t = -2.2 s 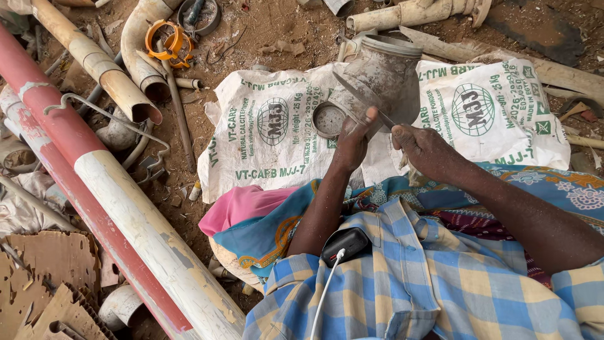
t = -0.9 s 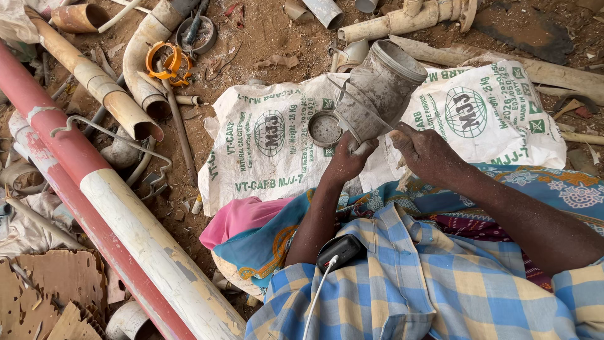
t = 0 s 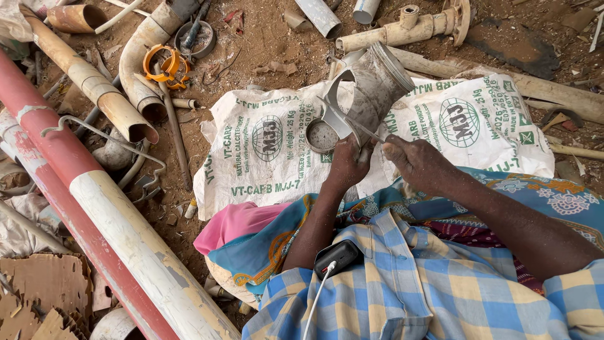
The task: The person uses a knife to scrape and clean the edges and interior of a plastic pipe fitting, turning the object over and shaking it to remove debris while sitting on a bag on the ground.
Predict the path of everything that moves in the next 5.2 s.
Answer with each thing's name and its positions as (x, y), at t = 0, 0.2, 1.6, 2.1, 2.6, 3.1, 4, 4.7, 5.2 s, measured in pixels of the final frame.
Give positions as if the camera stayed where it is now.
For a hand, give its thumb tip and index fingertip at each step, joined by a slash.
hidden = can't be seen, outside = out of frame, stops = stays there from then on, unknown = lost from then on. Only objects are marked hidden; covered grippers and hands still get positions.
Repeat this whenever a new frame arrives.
grey plastic pipe fitting: (368, 93) (372, 89) (381, 93) (381, 100) (379, 100) (379, 95) (358, 85) (350, 80) (369, 94)
knife: (353, 122) (371, 102) (355, 114) (356, 112) (357, 113) (376, 86) (357, 120) (356, 129) (381, 98)
left hand: (377, 139)/(376, 133) (378, 141)/(376, 135) (381, 139)/(380, 133) (382, 144)/(381, 136) (378, 139)/(375, 132) (371, 137)/(368, 132) (330, 124)/(329, 113) (304, 121)/(301, 108) (333, 127)/(326, 111)
right hand: (393, 138)/(392, 144) (392, 135)/(393, 147) (392, 135)/(384, 137) (393, 133)/(386, 139) (391, 133)/(388, 138) (399, 122)/(400, 133) (393, 146)/(390, 150) (387, 155)/(391, 154) (394, 126)/(396, 128)

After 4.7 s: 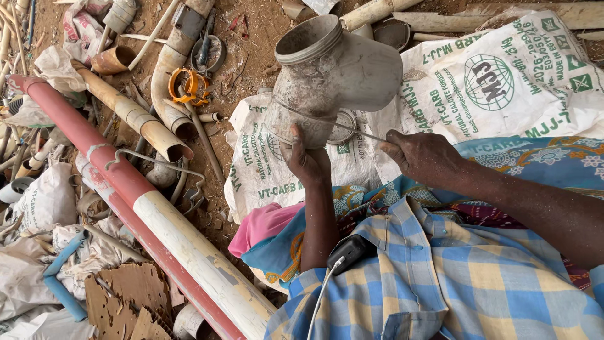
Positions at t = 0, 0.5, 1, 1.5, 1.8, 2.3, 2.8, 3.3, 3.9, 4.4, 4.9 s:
grey plastic pipe fitting: (332, 79) (356, 89) (352, 90) (350, 94) (349, 95) (350, 100) (351, 95) (354, 89) (362, 95) (355, 106) (349, 107)
knife: (347, 128) (368, 90) (361, 81) (346, 110) (352, 99) (344, 118) (386, 94) (378, 100) (366, 92) (374, 87) (359, 98)
left hand: (295, 132)/(291, 119) (325, 131)/(317, 115) (341, 132)/(344, 123) (346, 134)/(346, 127) (350, 134)/(349, 128) (323, 128)/(324, 117) (329, 119)/(331, 113) (351, 128)/(354, 119) (359, 142)/(365, 132) (357, 132)/(359, 125) (338, 124)/(335, 117)
right hand: (383, 149)/(392, 145) (385, 118)/(393, 116) (382, 120)/(394, 131) (380, 120)/(385, 124) (380, 118)/(385, 115) (379, 125)/(389, 116) (392, 114)/(407, 110) (387, 112)/(402, 107) (383, 110)/(398, 108) (391, 108)/(405, 106) (390, 112)/(404, 106)

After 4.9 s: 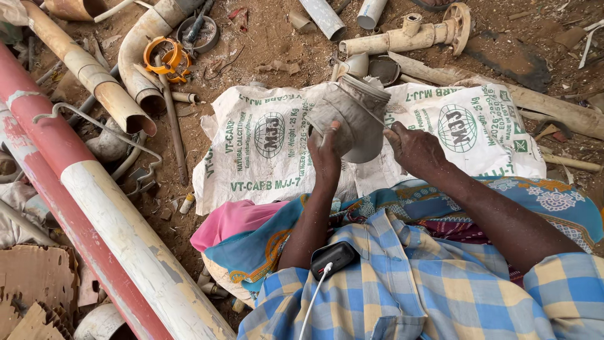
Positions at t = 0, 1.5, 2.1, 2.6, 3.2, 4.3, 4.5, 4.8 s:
knife: (364, 109) (375, 104) (389, 106) (389, 102) (394, 98) (364, 115) (366, 111) (368, 106)
left hand: (338, 127)/(335, 122) (370, 143)/(364, 140) (378, 155)/(374, 148) (374, 153)/(375, 138) (377, 153)/(378, 134) (312, 123)/(306, 117) (315, 123)/(309, 116) (311, 124)/(305, 120)
right hand: (391, 127)/(401, 126) (392, 122)/(400, 123) (401, 125)/(404, 137) (409, 119)/(415, 137) (405, 116)/(413, 131) (389, 134)/(400, 128) stops

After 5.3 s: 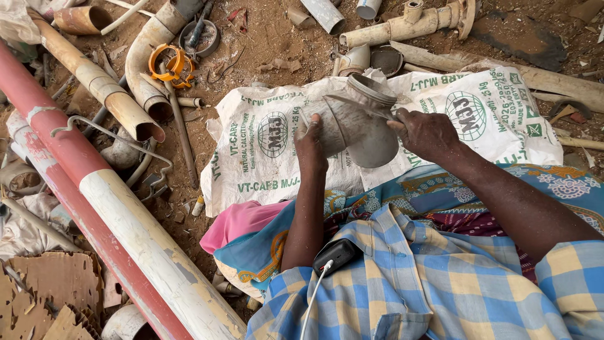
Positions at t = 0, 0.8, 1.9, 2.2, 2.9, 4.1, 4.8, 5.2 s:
grey plastic pipe fitting: (355, 120) (356, 118) (361, 119) (361, 121) (363, 115) (375, 108) (373, 105) (358, 87)
knife: (363, 108) (369, 116) (371, 106) (373, 99) (374, 91) (358, 116) (370, 88) (370, 135)
left hand: (314, 116)/(314, 110) (310, 115)/(309, 113) (322, 117)/(321, 111) (328, 119)/(326, 113) (331, 119)/(330, 115) (334, 122)/(328, 114) (348, 124)/(347, 117) (294, 115)/(305, 105)
right hand: (392, 123)/(403, 118) (398, 126)/(410, 118) (394, 130)/(405, 120) (393, 129)/(405, 125) (394, 124)/(406, 123) (382, 135)/(391, 143) (382, 127)/(388, 135) (378, 151)/(391, 151)

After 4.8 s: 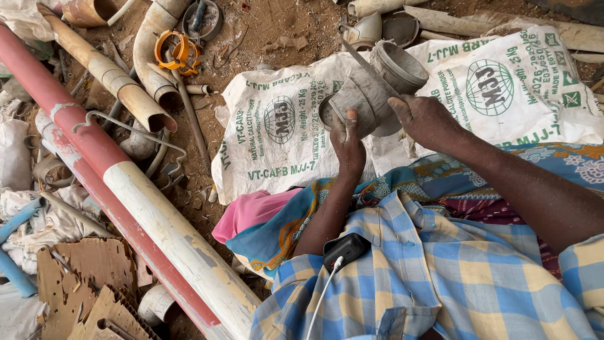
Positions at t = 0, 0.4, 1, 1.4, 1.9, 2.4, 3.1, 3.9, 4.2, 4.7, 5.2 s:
grey plastic pipe fitting: (376, 90) (359, 71) (370, 76) (367, 74) (355, 114) (358, 111) (364, 91) (371, 88) (367, 89) stops
knife: (372, 72) (374, 122) (361, 110) (361, 111) (363, 116) (371, 113) (386, 79) (357, 113) (376, 92) (384, 90) (362, 114)
left hand: (349, 113)/(349, 104) (293, 106)/(304, 94) (308, 111)/(318, 101) (310, 111)/(317, 100) (319, 113)/(330, 107) (371, 124)/(361, 114) (345, 126)/(341, 107) (319, 110)/(334, 98) (319, 109)/(335, 94) (320, 110)/(335, 97) (323, 111)/(337, 99)
right hand: (386, 114)/(394, 121) (384, 139)/(398, 138) (381, 136)/(395, 146) (385, 129)/(397, 138) (378, 132)/(387, 133) (383, 128)/(392, 128) (400, 113)/(406, 114) (384, 136)/(393, 126) (397, 119)/(407, 121) (395, 124)/(404, 124) (393, 129)/(402, 127)

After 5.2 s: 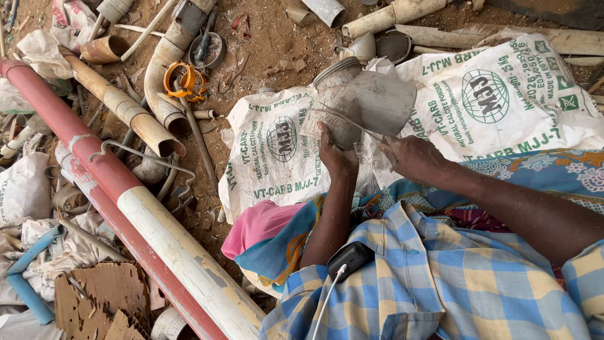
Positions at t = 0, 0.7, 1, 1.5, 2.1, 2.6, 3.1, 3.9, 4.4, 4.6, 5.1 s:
grey plastic pipe fitting: (357, 99) (364, 103) (341, 96) (340, 90) (363, 85) (362, 84) (360, 85) (361, 95) (376, 98) (368, 95) (374, 111)
knife: (357, 125) (353, 109) (365, 141) (366, 141) (350, 115) (367, 135) (371, 130) (342, 122) (355, 101) (353, 108) (368, 92)
left hand: (319, 124)/(332, 112) (339, 141)/(340, 125) (295, 124)/(304, 113) (286, 123)/(297, 107) (309, 117)/(333, 95) (301, 118)/(324, 95) (298, 118)/(323, 95) (359, 133)/(359, 126) (371, 141)/(372, 132) (370, 140)/(371, 135) (366, 137)/(367, 127)
right hand: (388, 137)/(397, 135) (383, 137)/(392, 138) (388, 162)/(393, 151) (380, 154)/(391, 154) (378, 142)/(383, 149) (381, 136)/(388, 145) (380, 144)/(386, 141) (385, 136)/(392, 146) (387, 129)/(393, 136) (386, 126)/(398, 141) (392, 116)/(400, 137)

